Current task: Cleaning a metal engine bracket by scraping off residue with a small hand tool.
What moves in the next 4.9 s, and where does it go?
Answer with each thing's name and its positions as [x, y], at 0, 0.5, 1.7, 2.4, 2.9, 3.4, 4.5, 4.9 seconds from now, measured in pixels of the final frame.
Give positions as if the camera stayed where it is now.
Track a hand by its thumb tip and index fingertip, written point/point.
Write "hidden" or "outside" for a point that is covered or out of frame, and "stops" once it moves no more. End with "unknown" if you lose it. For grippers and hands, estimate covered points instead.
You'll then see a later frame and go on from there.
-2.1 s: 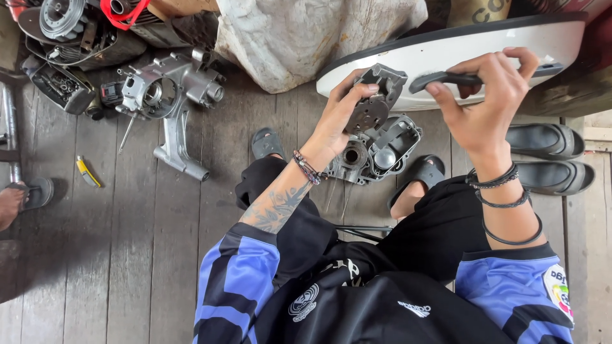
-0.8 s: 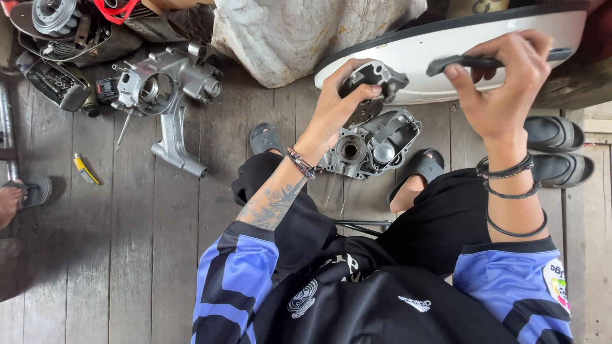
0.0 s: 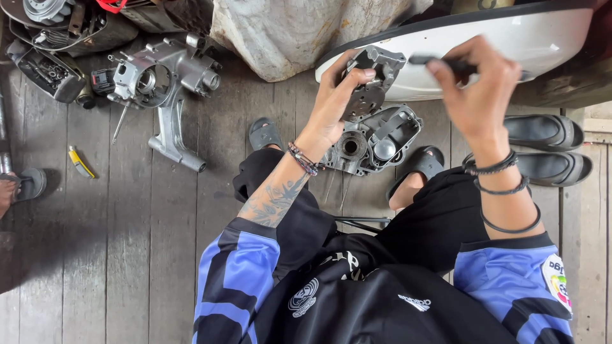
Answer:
grey metal engine bracket with gear: [371, 80] [367, 67] [360, 79] [364, 81] [364, 81] [364, 79] [365, 80] [375, 63]
small dark wire brush: [464, 67] [442, 83] [445, 77] [415, 97] [399, 113] [402, 113] [408, 103] [410, 88]
left hand: [367, 76]/[368, 51] [381, 79]/[368, 42] [355, 60]/[369, 56] [352, 61]/[363, 58] [350, 54]/[370, 51] [355, 62]/[372, 48] [355, 68]/[370, 48] [343, 49]/[371, 54]
right hand: [425, 61]/[447, 60] [407, 75]/[431, 78] [423, 67]/[436, 70] [400, 93]/[406, 83] [386, 106]/[392, 102] [386, 107]/[392, 102] [397, 99]/[404, 95] [406, 88]/[412, 79]

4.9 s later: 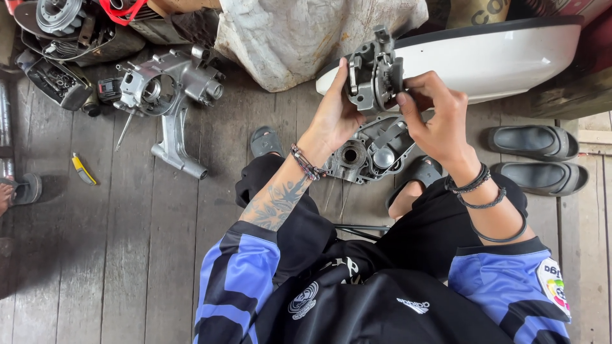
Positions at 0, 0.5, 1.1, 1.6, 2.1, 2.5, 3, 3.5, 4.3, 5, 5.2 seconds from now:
grey metal engine bracket with gear: [373, 75] [357, 81] [354, 82] [366, 85] [355, 73] [355, 75] [361, 77] [358, 77] [350, 72] stops
small dark wire brush: [405, 97] [408, 102] [392, 115] [387, 124] [380, 129] [381, 129] [383, 127] [391, 111] [379, 122] [387, 120] [380, 123]
left hand: [342, 61]/[369, 66] [325, 56]/[365, 61] [332, 55]/[366, 53] [364, 66]/[367, 61] [359, 64]/[347, 52] [359, 70]/[344, 55] [368, 73]/[352, 57] [371, 73]/[349, 57] [359, 66]/[341, 57] stops
right hand: [402, 97]/[407, 89] [401, 100]/[408, 94] [387, 111]/[395, 106] [380, 116]/[389, 116] [374, 121]/[382, 119] [375, 123]/[382, 120] [379, 119]/[387, 128] [385, 107]/[395, 106] [372, 121]/[381, 127] [381, 112]/[391, 124] [375, 118]/[384, 121]

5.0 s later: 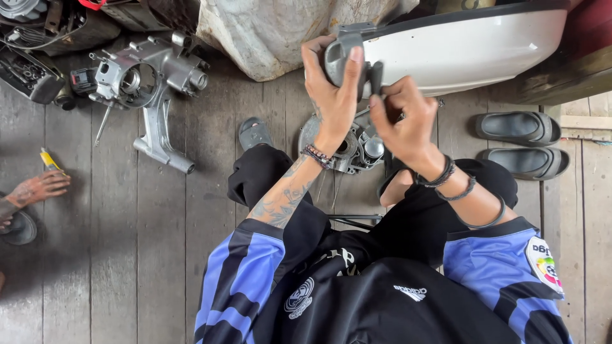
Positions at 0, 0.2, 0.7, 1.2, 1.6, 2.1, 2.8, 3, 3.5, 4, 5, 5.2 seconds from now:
grey metal engine bracket with gear: [345, 59] [345, 57] [351, 60] [348, 59] [348, 60] [347, 60] [358, 69] [364, 73] [358, 71] [361, 72] [361, 71] [353, 64]
small dark wire brush: [381, 107] [374, 110] [382, 105] [377, 115] [381, 107] [375, 108] [372, 114] [382, 104] [374, 114] [375, 111] [395, 94] [396, 96]
left hand: [358, 55]/[336, 40] [356, 51]/[333, 42] [366, 56]/[339, 43] [358, 55]/[335, 40] [358, 57]/[335, 43] [356, 54]/[334, 39] [345, 48]/[355, 55] [349, 49]/[361, 58] [344, 48]/[352, 54] [348, 52]/[354, 54] [354, 50]/[356, 53] [350, 46]/[348, 46]
right hand: [374, 98]/[385, 111] [368, 105]/[378, 108] [376, 98]/[385, 102] [372, 109]/[381, 110] [376, 101]/[390, 114] [369, 101]/[380, 103] [368, 101]/[379, 97] [378, 89]/[392, 90] [369, 105]/[378, 103] [372, 100]/[384, 97] [388, 91]/[394, 88] [392, 95]/[397, 88]

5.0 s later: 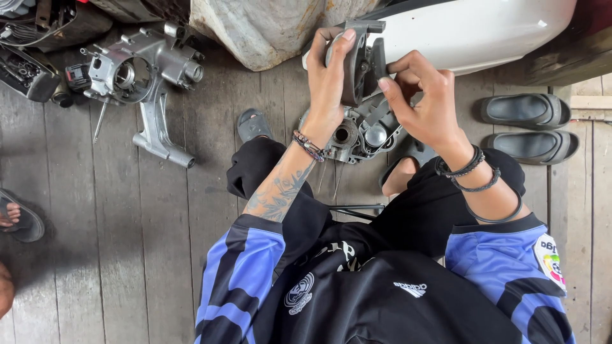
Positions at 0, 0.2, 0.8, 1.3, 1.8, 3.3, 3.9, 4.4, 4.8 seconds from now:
grey metal engine bracket with gear: [356, 61] [348, 54] [351, 57] [347, 57] [348, 55] [375, 64] stops
small dark wire brush: [392, 84] [393, 86] [412, 83] [407, 87] [412, 88] [442, 75] [447, 79] [435, 65] [446, 64]
left hand: [348, 39]/[351, 42] [343, 34]/[342, 35] [359, 45]/[346, 38] [356, 46]/[343, 38] [358, 44]/[344, 35] [399, 69]/[373, 51] [394, 73]/[374, 52] [383, 57]/[368, 50] [366, 51]/[369, 49]
right hand: [384, 81]/[391, 78] [389, 85]/[394, 77] [394, 83]/[400, 76] [395, 89]/[398, 80] [399, 88]/[403, 81] [386, 91]/[398, 62] [401, 80]/[395, 64] [402, 85]/[423, 36] [427, 53]/[438, 52]

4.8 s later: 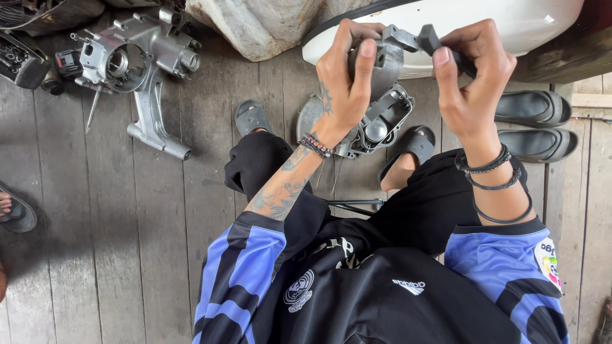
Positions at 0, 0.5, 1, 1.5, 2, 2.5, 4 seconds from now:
grey metal engine bracket with gear: [382, 59] [376, 57] [381, 71] [390, 91] [393, 100] [395, 101] [395, 95]
small dark wire brush: [457, 59] [471, 60] [486, 46] [489, 60] [488, 56] [489, 52] [476, 63]
left hand: [374, 43]/[376, 41] [378, 45]/[371, 41] [373, 45]/[380, 50] [388, 59]/[393, 70] [397, 71]/[399, 84] [402, 76]/[394, 87] [398, 70]/[399, 80]
right hand: [438, 47]/[449, 46] [433, 54]/[449, 48] [469, 29]/[470, 47] [432, 83]/[442, 86] [435, 83]/[442, 77] [441, 76]/[454, 71] [433, 83]/[444, 89]

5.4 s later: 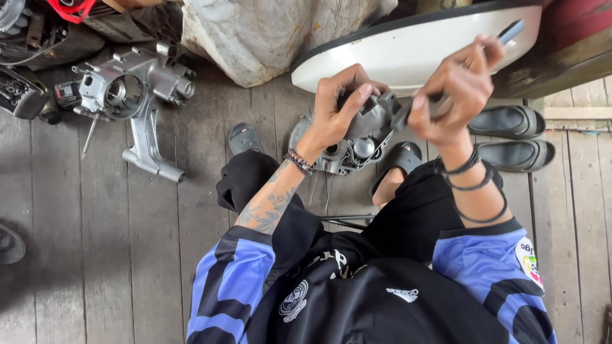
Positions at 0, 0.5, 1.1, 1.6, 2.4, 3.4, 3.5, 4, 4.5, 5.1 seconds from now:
grey metal engine bracket with gear: [372, 116] [372, 114] [373, 113] [359, 103] [358, 99] [359, 98] [355, 97] [353, 99] [347, 94] [330, 90]
small dark wire brush: [453, 78] [460, 78] [464, 77] [470, 73] [464, 77] [458, 59] [445, 63] [435, 63] [414, 90] [386, 113]
left hand: [371, 90]/[370, 100] [366, 90]/[365, 100] [368, 90]/[364, 99] [347, 78]/[356, 86] [342, 73]/[349, 82] [352, 77]/[367, 57] [350, 74]/[364, 57] [343, 69]/[365, 64] [337, 69]/[356, 66] [305, 56]/[342, 45]
right hand: [417, 93]/[427, 105] [420, 100]/[428, 108] [418, 102]/[428, 110] [442, 90]/[433, 80] [385, 130]/[415, 87] [398, 81]/[430, 60] [391, 76]/[417, 65] [399, 63]/[424, 63] [379, 86]/[401, 91] [363, 113]/[382, 116]

